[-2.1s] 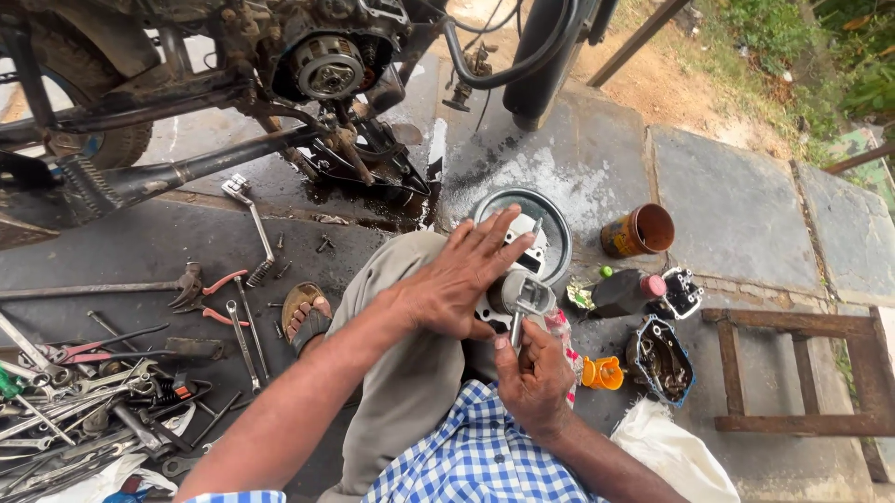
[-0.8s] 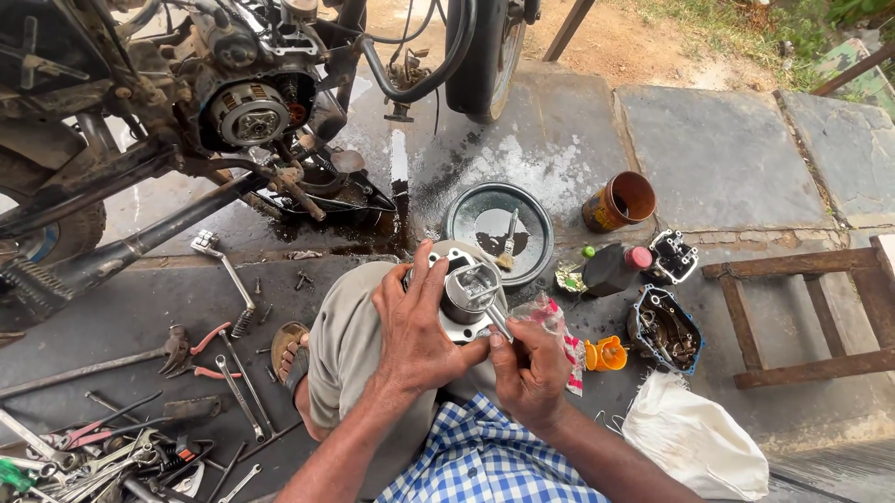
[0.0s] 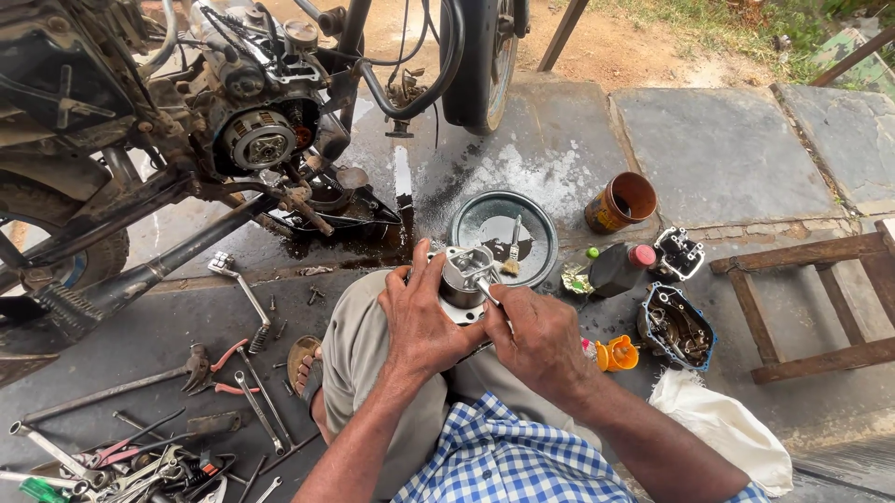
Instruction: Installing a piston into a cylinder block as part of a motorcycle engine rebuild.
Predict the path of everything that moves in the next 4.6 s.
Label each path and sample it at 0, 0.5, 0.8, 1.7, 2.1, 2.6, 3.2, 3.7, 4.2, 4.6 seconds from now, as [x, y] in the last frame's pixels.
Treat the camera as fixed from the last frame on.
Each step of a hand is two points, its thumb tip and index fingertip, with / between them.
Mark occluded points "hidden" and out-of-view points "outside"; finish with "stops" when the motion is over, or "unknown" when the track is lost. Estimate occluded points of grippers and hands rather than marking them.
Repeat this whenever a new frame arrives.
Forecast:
black finned cylinder block: [459, 291] [457, 290] [461, 292] [464, 308] [465, 311] [469, 309] [471, 305] [462, 309] [477, 286] [489, 256]
silver piston: [470, 267] [472, 276] [475, 286] [475, 332] [476, 339] [476, 345] [478, 342] [461, 343] [464, 334] [477, 309]
steel piston pin: [488, 291] [488, 297] [493, 309] [486, 361] [485, 369] [488, 378] [490, 373] [467, 376] [454, 363] [470, 331]
left hand: [491, 317]/[442, 258] [486, 321]/[445, 260] [486, 325]/[444, 263] [486, 381]/[445, 302] [492, 380]/[475, 346] [492, 394]/[478, 356] [503, 398]/[423, 335] [493, 366]/[413, 325] [479, 371]/[435, 285] [432, 376]/[405, 309]
right hand: [486, 306]/[493, 291] [484, 305]/[491, 290] [484, 315]/[492, 301] [557, 335]/[554, 327] [569, 348]/[565, 337] [567, 307]/[547, 311] [552, 320]/[547, 307] [536, 308]/[530, 298] [505, 306]/[499, 291] [493, 296]/[491, 286]

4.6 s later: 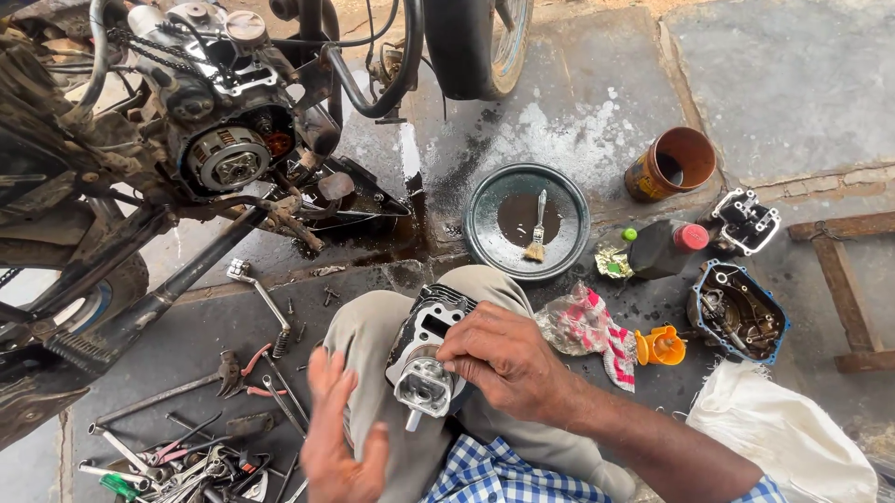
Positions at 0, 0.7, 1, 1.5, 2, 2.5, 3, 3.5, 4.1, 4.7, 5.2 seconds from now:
black finned cylinder block: [431, 328] [438, 312] [438, 312] [434, 310] [437, 310] [435, 311] [433, 311] [449, 317] [411, 372] [378, 395] [459, 339]
silver piston: [424, 387] [426, 388] [434, 392] [428, 389] [432, 392] [436, 401] [437, 402] [437, 401] hidden hidden [456, 426]
thin hooked metal rod: hidden [570, 374] [570, 374] [570, 374] [570, 374] [570, 374] [570, 374] [570, 374] [570, 374] [572, 376] [627, 348]
left hand: [399, 433]/[360, 369] [415, 405]/[409, 364] [420, 400]/[417, 368] [422, 395]/[421, 372] [429, 397]/[424, 378] [434, 404]/[431, 387] [434, 406]/[432, 390] [436, 410]/[426, 397] [340, 409]/[335, 390] [332, 405]/[322, 393] [454, 438]/[432, 429]
right hand: [445, 367]/[442, 356] [441, 384]/[437, 374] [445, 385]/[441, 374] [448, 379]/[443, 372] [451, 390]/[449, 373] [455, 397]/[449, 383] [455, 392]/[456, 375] [475, 387]/[473, 369] [463, 436]/[453, 410] [577, 395]/[588, 394] [622, 352]/[626, 349]

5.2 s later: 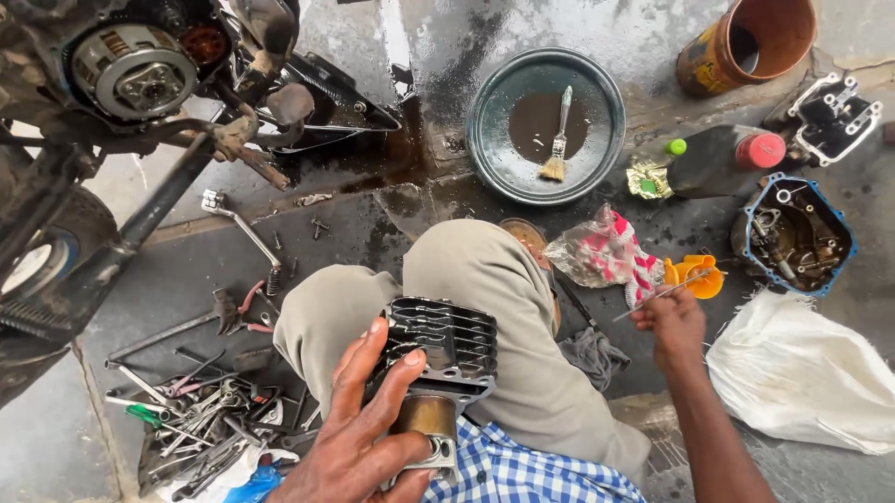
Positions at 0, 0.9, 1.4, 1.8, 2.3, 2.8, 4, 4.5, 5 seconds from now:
black finned cylinder block: [438, 352] [439, 356] [437, 357] [438, 358] [445, 353] [448, 351] [446, 355] [441, 357] [436, 371]
thin hooked metal rod: [660, 295] [541, 409] [535, 417] [537, 413] [522, 426] [523, 406] [456, 498] [467, 491] [478, 484]
left hand: [434, 459]/[408, 449] [432, 470]/[414, 458] [431, 486]/[415, 468] [434, 479]/[417, 469] [431, 478]/[426, 457] [429, 475]/[428, 447] [428, 469]/[419, 449] [420, 456]/[420, 441] [425, 458]/[419, 451]
right hand: [653, 298]/[658, 294] [539, 415]/[541, 403] [532, 424]/[534, 408] [513, 425]/[516, 420] [478, 449]/[459, 434] [484, 444]/[465, 426] [476, 489]/[435, 441] [477, 476]/[433, 435] [470, 467]/[445, 441]

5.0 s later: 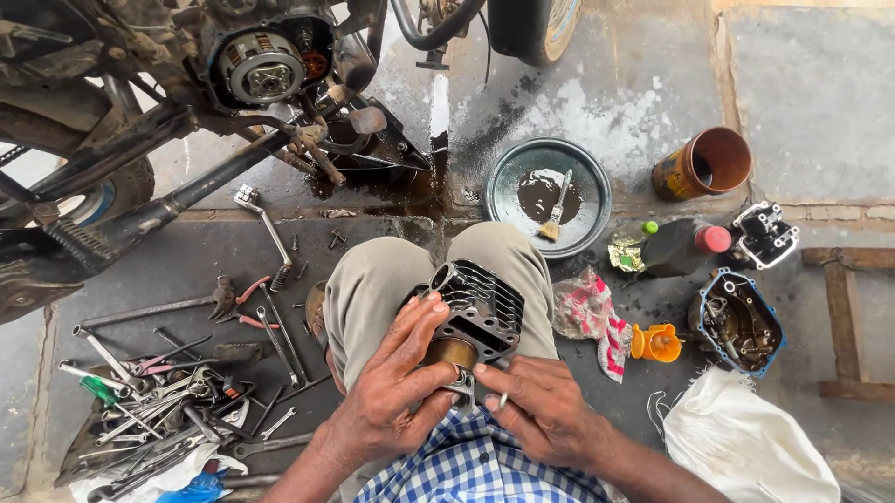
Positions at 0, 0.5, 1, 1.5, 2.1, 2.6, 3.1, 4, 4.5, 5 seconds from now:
black finned cylinder block: [473, 316] [470, 308] [468, 308] [469, 304] [468, 303] [469, 300] [467, 297] [473, 299] [460, 298] [455, 320]
silver piston: [461, 384] [457, 389] [458, 387] [455, 387] [456, 390] [459, 387] [446, 379] [453, 378] [444, 380] [432, 391]
thin hooked metal rod: [503, 400] [498, 387] [493, 374] [488, 362] [487, 352] [491, 349] [485, 326] [480, 320] [435, 346] [466, 211]
left hand: [450, 390]/[449, 379] [455, 392]/[449, 375] [453, 394]/[450, 380] [454, 389]/[450, 377] [450, 390]/[449, 378] [451, 382]/[450, 370] [447, 380]/[445, 361] [457, 381]/[448, 366] [457, 405]/[431, 335] [478, 398]/[393, 331]
right hand: [486, 405]/[474, 370] [473, 388]/[472, 367] [469, 385]/[470, 367] [464, 381]/[465, 367] [469, 371]/[463, 370] [470, 361]/[467, 372] [470, 358]/[477, 370] [481, 360]/[490, 364] [465, 367]/[475, 353] [451, 264]/[453, 266]

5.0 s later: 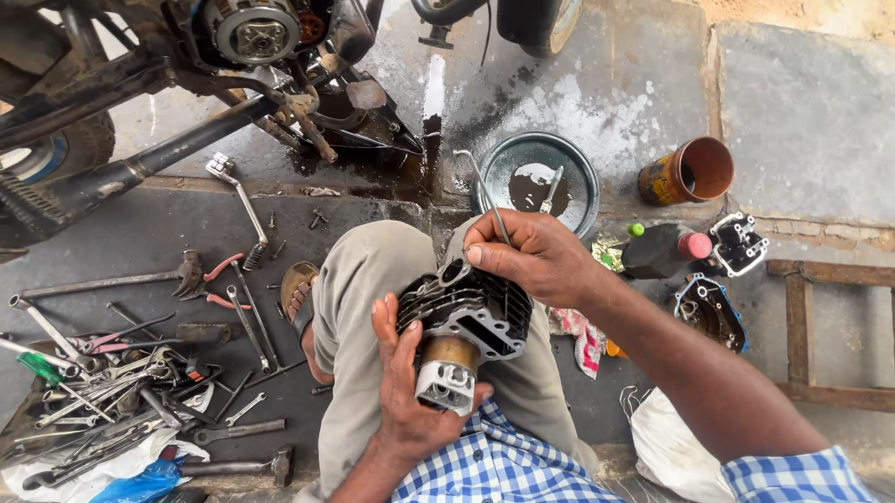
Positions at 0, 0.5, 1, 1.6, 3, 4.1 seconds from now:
black finned cylinder block: [468, 314] [503, 326] [492, 305] [470, 335] [469, 328] [473, 341]
silver piston: [446, 386] [443, 333] [425, 282] [441, 267] [460, 253] [463, 258]
thin hooked metal rod: [491, 204] [590, 279] [586, 310] [579, 343] [579, 351] [502, 232]
left hand: [490, 394]/[411, 323] [458, 352]/[461, 274] [430, 327]/[448, 224] [412, 312]/[479, 189] [408, 273]/[467, 190] [453, 279]/[462, 236]
right hand: [473, 257]/[472, 260] [566, 263]/[561, 266] [567, 290]/[557, 288] [552, 328]/[541, 327] [554, 331]/[543, 334] [487, 266]/[490, 270]

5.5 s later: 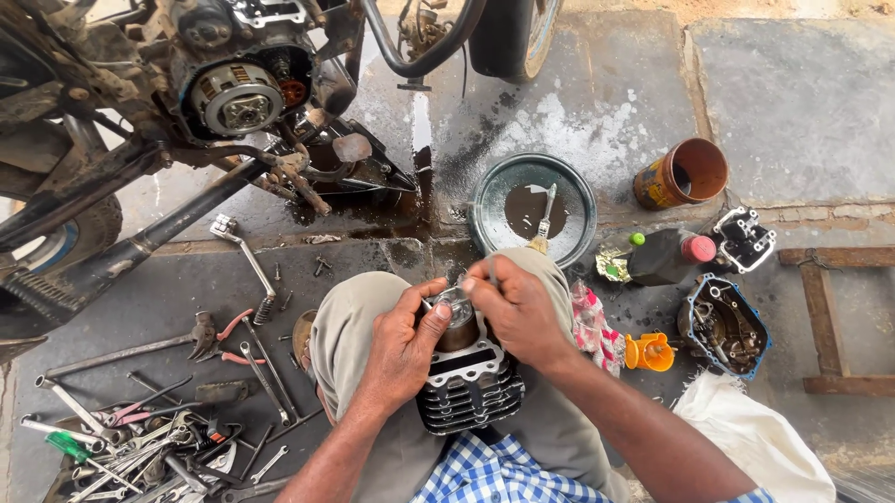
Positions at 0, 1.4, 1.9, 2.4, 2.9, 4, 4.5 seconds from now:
left hand: [446, 306]/[445, 285] [447, 326]/[440, 283] [455, 330]/[440, 289] [452, 331]/[440, 290] [449, 331]/[441, 283] [456, 329]/[444, 281] [461, 328]/[447, 282]
right hand: [469, 286]/[470, 290] [470, 312]/[468, 323] [470, 315]/[468, 325] [467, 317]/[464, 325] [468, 312]/[465, 318] [469, 316]/[468, 322] [471, 314]/[479, 309]

